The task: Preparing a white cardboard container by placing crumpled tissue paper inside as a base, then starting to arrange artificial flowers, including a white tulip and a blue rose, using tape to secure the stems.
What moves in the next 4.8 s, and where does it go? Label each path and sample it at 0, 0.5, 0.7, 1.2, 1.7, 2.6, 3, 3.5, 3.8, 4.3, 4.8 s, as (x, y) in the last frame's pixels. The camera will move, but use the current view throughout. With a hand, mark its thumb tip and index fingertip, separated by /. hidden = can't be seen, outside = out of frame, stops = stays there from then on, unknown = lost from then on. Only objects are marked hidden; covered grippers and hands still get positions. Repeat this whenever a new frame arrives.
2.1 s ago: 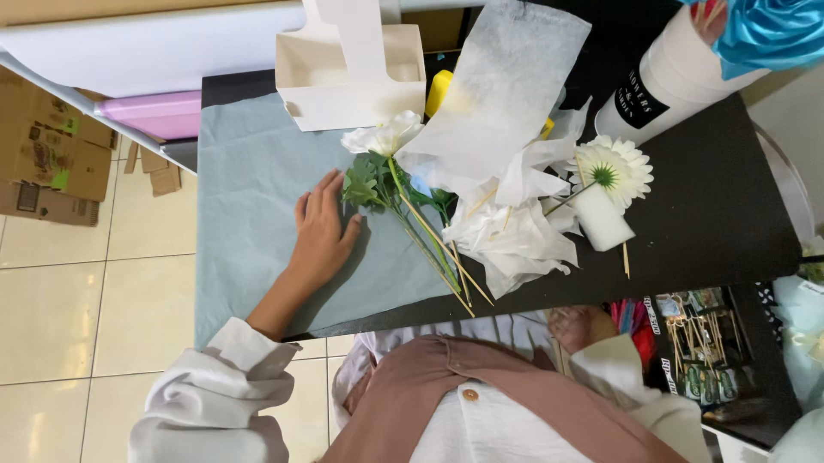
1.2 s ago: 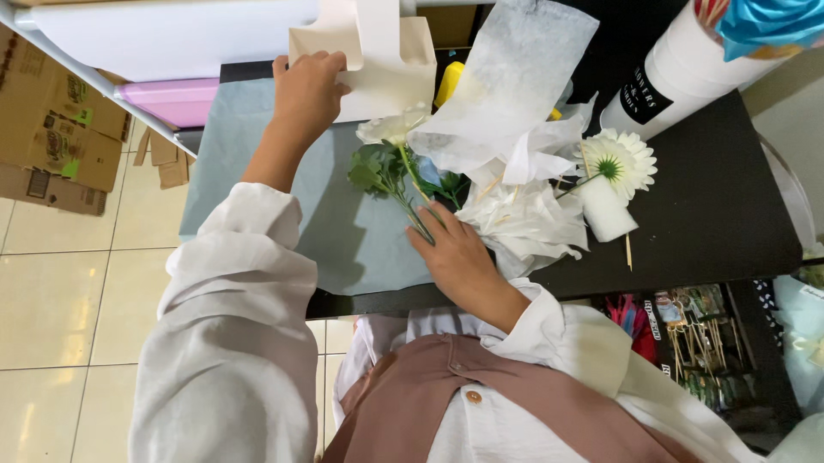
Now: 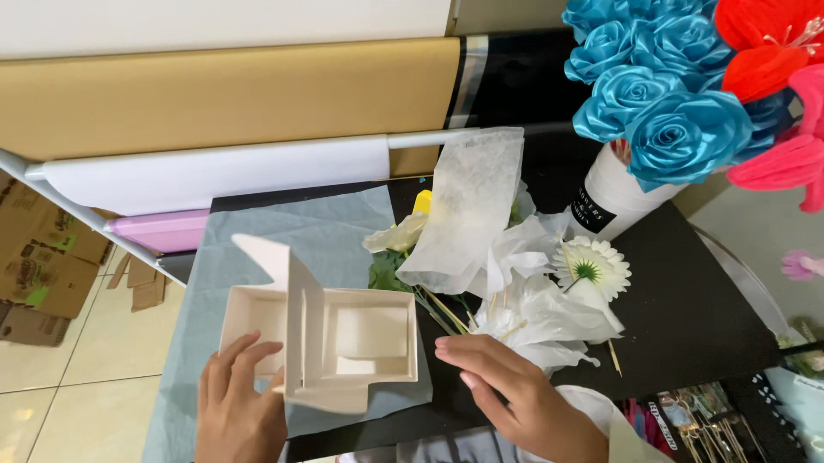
white cardboard box with handle: (319, 341) (374, 334) (375, 325) (381, 327) (374, 325) (390, 319) (391, 325) (393, 320) stops
left hand: (262, 380)/(289, 379) (320, 345)/(334, 356) (309, 342)/(333, 331) (385, 414)/(362, 319) (386, 393)/(375, 331) (314, 330)/(340, 338) (386, 342)/(374, 331) (398, 346)/(378, 317) (392, 357)/(376, 322) (407, 369)/(378, 321) (392, 345)/(381, 321)
right hand: (470, 383)/(440, 361) (428, 390)/(405, 371) (415, 398)/(394, 375) (431, 354)/(402, 342) (408, 379)/(392, 391) (424, 376)/(401, 376) (443, 362)/(416, 360) (411, 373)/(411, 374) (421, 358)/(418, 366) (428, 348)/(441, 356) (423, 363)/(438, 368)

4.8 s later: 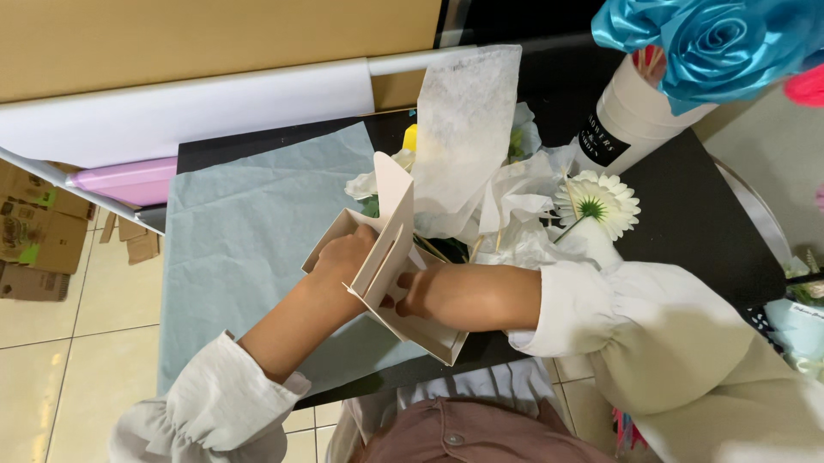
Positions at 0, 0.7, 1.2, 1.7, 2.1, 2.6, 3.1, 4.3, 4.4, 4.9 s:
white cardboard box with handle: (386, 268) (402, 271) (406, 276) (360, 279) stops
white tissue paper sheet: (463, 134) (463, 134) (463, 134) (469, 162) (566, 61) (645, 173) (663, 282) (521, 314) (497, 339) (500, 317)
left hand: (386, 296)/(373, 271) (321, 287)/(360, 267) (345, 304)/(336, 318) (289, 307)/(319, 288) (376, 446)/(372, 401) (555, 311)/(514, 310) (525, 324)/(486, 242) (452, 284)/(476, 287) (472, 295)/(471, 313) (453, 278)/(461, 273)
right hand: (421, 309)/(436, 313) (564, 313)/(537, 288) (559, 288)/(565, 217) (525, 235)/(523, 229) (620, 137)/(618, 116) (724, 247)/(695, 207) (762, 280)/(736, 228) (502, 377)/(535, 261) (465, 351)/(468, 310) (475, 378)/(530, 312)

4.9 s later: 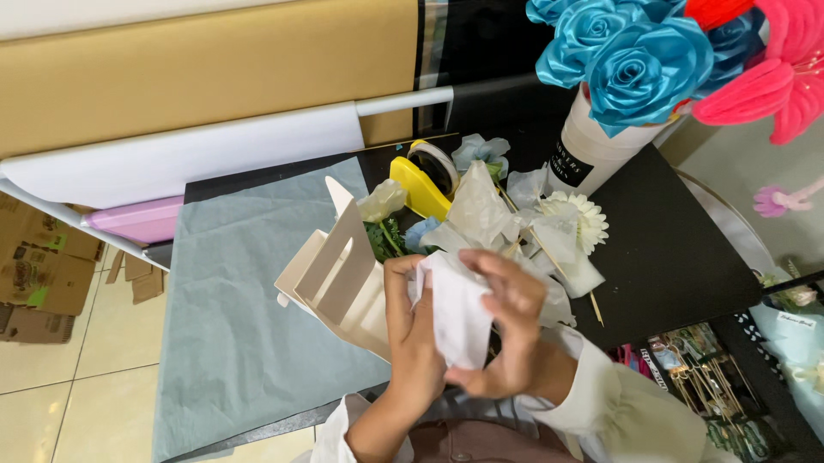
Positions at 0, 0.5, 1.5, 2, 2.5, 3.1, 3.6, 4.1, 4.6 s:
white tissue paper sheet: (456, 309) (465, 294) (450, 285) (459, 306) (436, 278) (412, 318) (447, 265) (426, 288) (348, 279)
left hand: (425, 284)/(434, 281) (441, 307)/(462, 272) (418, 336)/(406, 304) (413, 330)/(369, 292) (380, 363)/(391, 313) (356, 409)/(385, 359) (352, 366)/(355, 326) (364, 316)/(336, 330) (304, 436)/(299, 362)
right hand: (447, 374)/(487, 307) (485, 308)/(465, 273) (519, 289)/(527, 285) (541, 292)/(493, 259) (513, 336)/(496, 244) (451, 348)/(414, 251) (527, 278)/(499, 224) (484, 271)/(481, 219) (465, 320)/(487, 234)

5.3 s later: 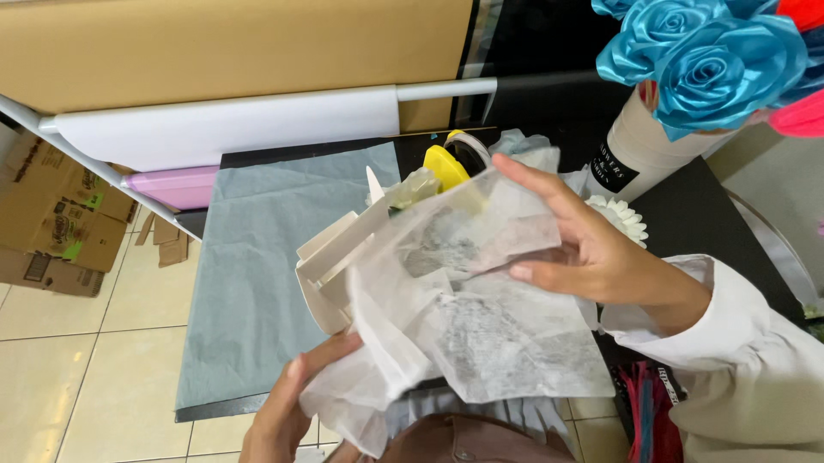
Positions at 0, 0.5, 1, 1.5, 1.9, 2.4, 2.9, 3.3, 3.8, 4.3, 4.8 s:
white tissue paper sheet: (457, 302) (429, 304) (389, 313) (391, 309) (402, 308) (377, 315) (382, 312) (372, 322) (375, 321) (375, 323) (387, 344)
left hand: (324, 380)/(345, 348) (361, 417)/(387, 334) (378, 370)/(381, 345) (363, 368)/(367, 332) (348, 369)/(355, 342) (339, 368)/(353, 373) (341, 388)/(366, 349) (368, 367)/(365, 353) (342, 371)/(363, 347) (387, 377)/(379, 360) (337, 380)/(355, 373)
right hand: (519, 277)/(502, 168) (491, 336)/(432, 277) (414, 331)/(404, 321) (422, 326)/(398, 320) (441, 318)/(411, 288) (416, 310)/(408, 308) (430, 322)/(414, 309) (417, 338)/(351, 357) (414, 353)/(371, 349) (392, 369)/(326, 332) (407, 317)/(374, 316)

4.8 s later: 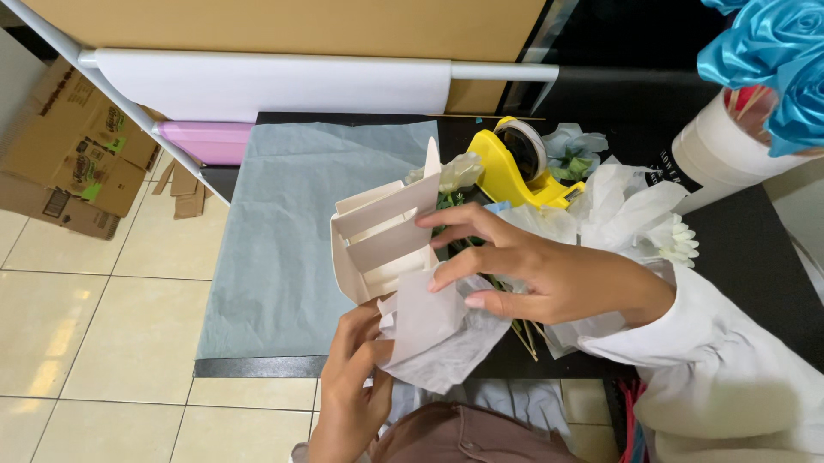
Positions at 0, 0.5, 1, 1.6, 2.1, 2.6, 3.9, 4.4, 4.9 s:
white tissue paper sheet: (438, 332) (433, 340) (429, 342) (422, 307) (426, 307) (422, 308) (405, 321) (409, 306) (420, 300)
left hand: (374, 361)/(397, 357) (364, 355)/(400, 340) (398, 355)/(404, 349) (389, 344)/(380, 357) (370, 344)/(367, 353) (373, 352)/(390, 339) (366, 347)/(392, 317) (398, 350)/(404, 320) (400, 345)/(406, 328)
right hand: (468, 308)/(437, 303) (481, 319)/(418, 339) (463, 315)/(414, 340) (424, 293)/(418, 276) (473, 303)/(423, 263) (471, 345)/(426, 296) (432, 335)/(434, 337) (452, 353)/(427, 328) (465, 319)/(443, 303)

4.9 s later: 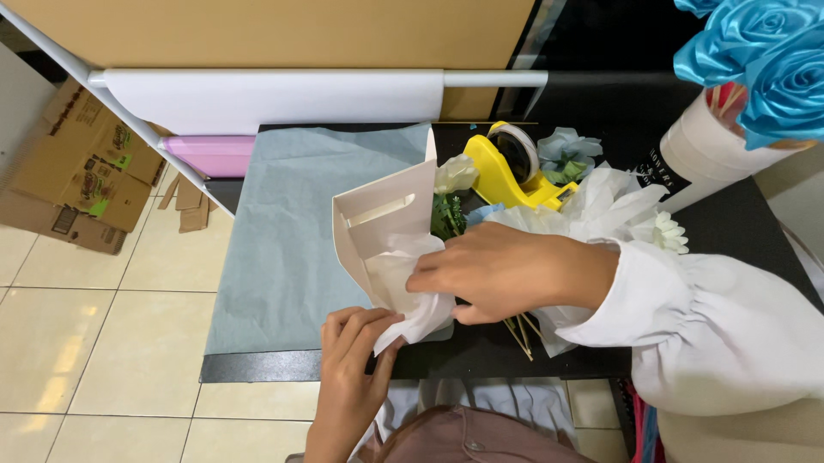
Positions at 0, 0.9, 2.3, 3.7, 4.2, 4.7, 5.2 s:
white cardboard box with handle: (386, 244) (386, 244) (389, 237) (352, 218) stops
white tissue paper sheet: (412, 293) (414, 260) stops
white tissue ruffle on a skewer: (613, 206) (613, 206) (613, 206) (618, 208) (690, 221) (733, 259) (787, 272)
white tissue ruffle on a skewer: (534, 224) (534, 224) (534, 224) (534, 224) (594, 255) (561, 231) (528, 221)
left hand: (398, 342)/(403, 325) (399, 359)/(365, 307) (366, 275)/(352, 236) unknown
right hand: (460, 315)/(439, 301) (504, 310)/(451, 269) (677, 291)/(682, 252) (580, 267)/(577, 261) (616, 283)/(617, 265) (673, 311)/(692, 303) (762, 335)/(753, 325)

